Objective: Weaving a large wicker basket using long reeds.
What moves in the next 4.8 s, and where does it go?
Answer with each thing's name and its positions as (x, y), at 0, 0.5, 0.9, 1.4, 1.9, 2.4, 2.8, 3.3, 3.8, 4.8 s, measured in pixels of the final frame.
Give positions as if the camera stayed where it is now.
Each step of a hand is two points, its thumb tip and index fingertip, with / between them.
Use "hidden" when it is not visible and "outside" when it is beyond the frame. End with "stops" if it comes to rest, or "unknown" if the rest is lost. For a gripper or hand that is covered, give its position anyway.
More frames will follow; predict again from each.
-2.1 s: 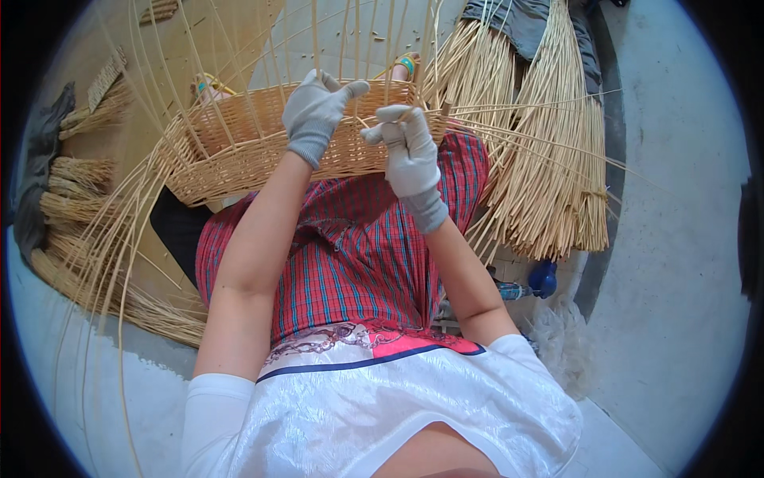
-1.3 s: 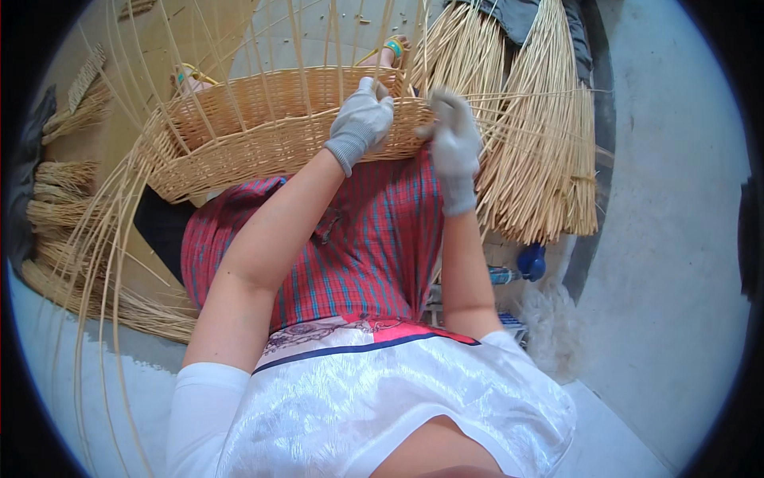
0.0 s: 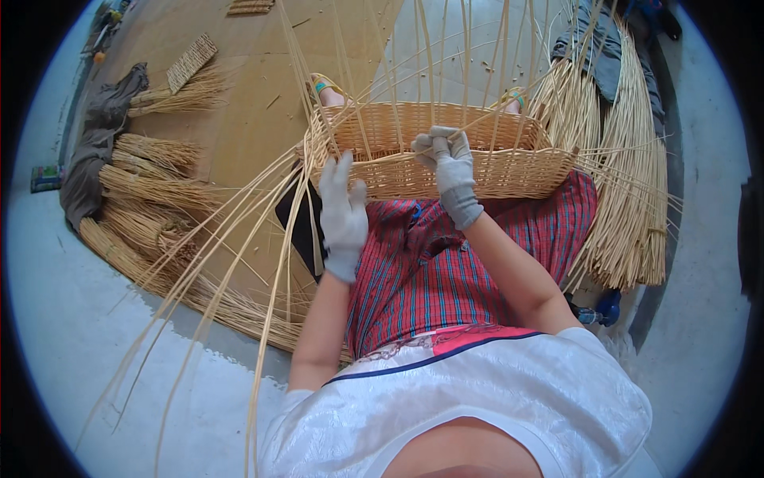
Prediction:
long weaving reed: (460, 128) (393, 118) (384, 56) (437, 143) (431, 76) (460, 68) (530, 155) (520, 106) (562, 114) (572, 119)
left hand: (349, 175)/(342, 157) (361, 143)/(367, 144) (355, 143)/(358, 132) (372, 141)/(369, 157) (414, 141)/(409, 151) (451, 171)/(471, 142) (483, 132)/(457, 147) (502, 139)/(490, 129) (539, 169)/(552, 138) (591, 120)/(595, 88)
right hand: (432, 137)/(430, 129) (393, 159)/(386, 136) (356, 90)/(354, 51) (414, 156)/(411, 153) (438, 94)/(441, 66) (489, 110)/(493, 86) (538, 158)/(532, 152) (533, 117)/(531, 98) (588, 115)/(587, 104) (551, 136)/(570, 123)

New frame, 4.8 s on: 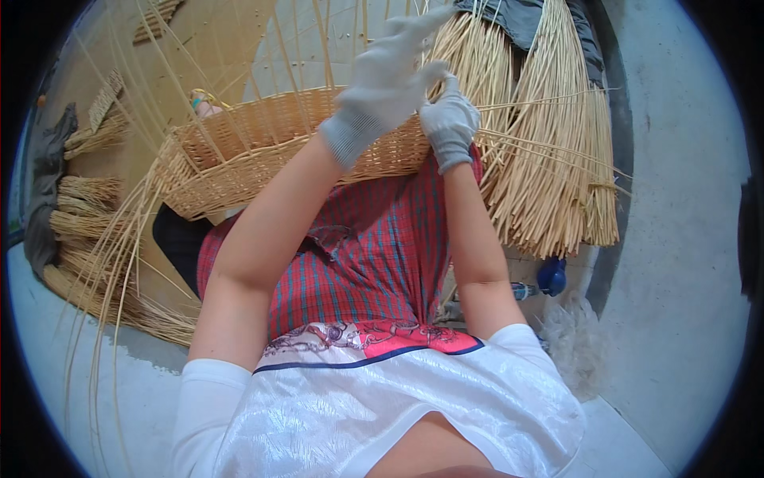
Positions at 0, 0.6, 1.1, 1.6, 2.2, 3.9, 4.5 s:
long weaving reed: (442, 72) (446, 25) hidden hidden hidden hidden hidden
long weaving reed: hidden hidden (185, 284) (215, 209) (248, 118) (234, 70) (224, 83)
left hand: (430, 62)/(425, 21) (390, 112)/(385, 112) (174, 225)/(170, 219) (157, 216)/(163, 215) (192, 171)/(192, 162) (227, 149)/(232, 161) (228, 151)/(228, 159)
right hand: (416, 98)/(440, 77) (400, 123)/(408, 101) (224, 257)/(206, 247) (228, 252)/(243, 246) (247, 106)/(250, 103) (230, 73)/(225, 27) (216, 76)/(229, 32)

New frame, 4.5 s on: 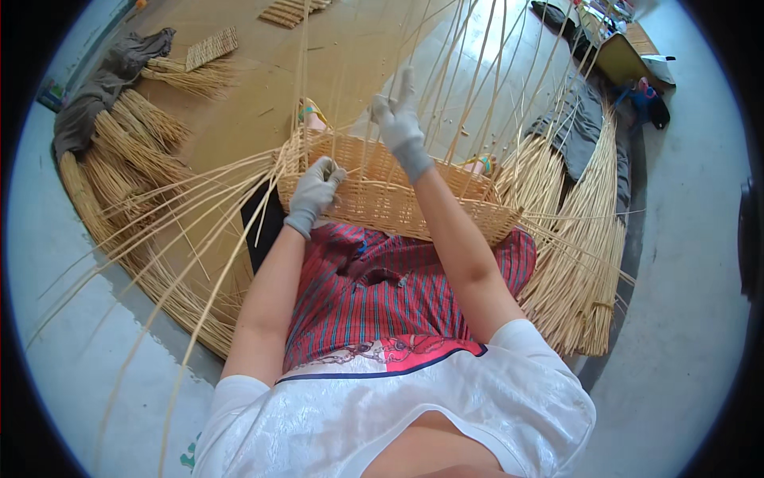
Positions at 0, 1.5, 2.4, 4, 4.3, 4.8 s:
long weaving reed: (376, 114) (490, 177) (534, 225) hidden hidden hidden
left hand: (344, 170)/(338, 177) (420, 209)/(444, 185) (469, 218)/(485, 195) (292, 209)/(279, 183) stops
right hand: (380, 105)/(405, 76) (498, 169)/(513, 148) (546, 222)/(551, 207) (302, 143)/(319, 115) (307, 141)/(324, 107) (261, 122)/(299, 79)

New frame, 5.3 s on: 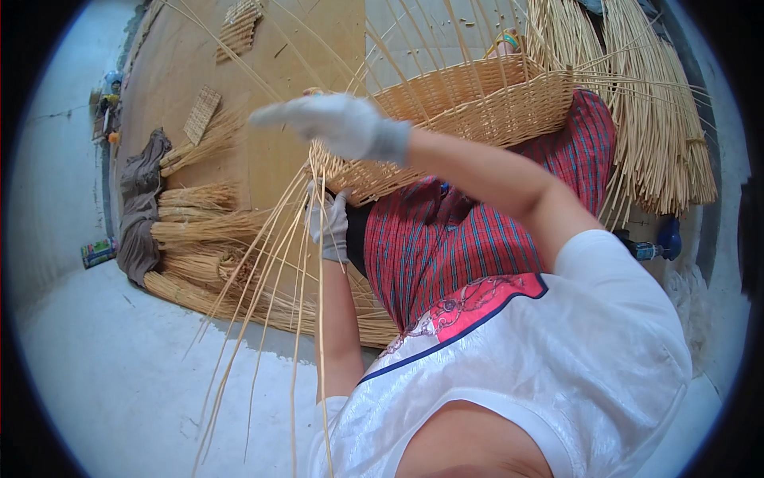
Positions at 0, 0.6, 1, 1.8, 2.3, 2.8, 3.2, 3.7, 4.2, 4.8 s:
woven wicker basket: (442, 125) (443, 124) (447, 122) (442, 121) (441, 123) (444, 124) (443, 127) (452, 125) (444, 126) (412, 131)
long weaving reed: (313, 125) (439, 106) (335, 86) (413, 72) (460, 107) (457, 47) (526, 67) (586, 62) hidden hidden
left hand: (348, 189)/(329, 182) (366, 145)/(368, 133) (361, 139)/(365, 146) (411, 115)/(411, 125) (416, 99)/(413, 113) (458, 94)/(449, 103) (500, 115)/(499, 73) (544, 100)/(547, 68) (444, 159)/(443, 153) (339, 191)/(334, 190)
right hand: (323, 130)/(288, 119) (437, 162)/(428, 144) (351, 83)/(339, 63) (422, 76)/(417, 57) (467, 101)/(461, 99) (470, 59)/(463, 30) (522, 58)/(519, 37) (579, 45)/(581, 32) (541, 91)/(540, 68) (402, 206)/(387, 194)

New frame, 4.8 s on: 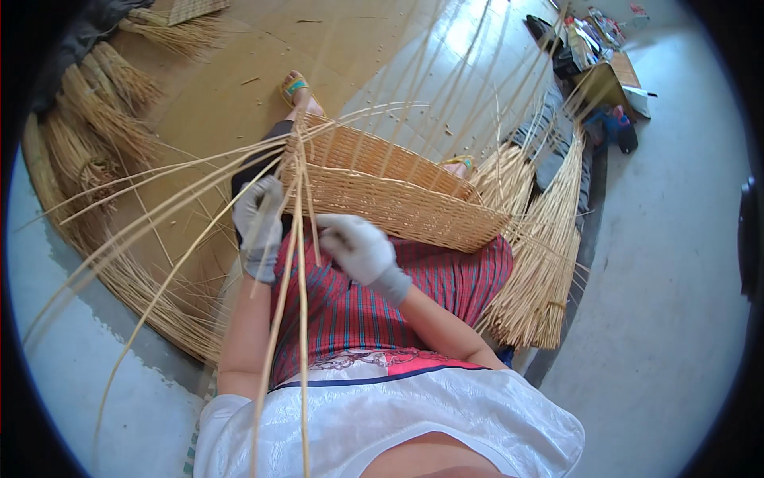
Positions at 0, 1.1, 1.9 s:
long weaving reed: (260, 206) (384, 171) (405, 179)
left hand: (277, 184)/(271, 179) (313, 158)/(296, 123) (360, 157)/(342, 170)
right hand: (331, 239)/(325, 219) (385, 160)/(394, 137) (401, 174)/(407, 165)

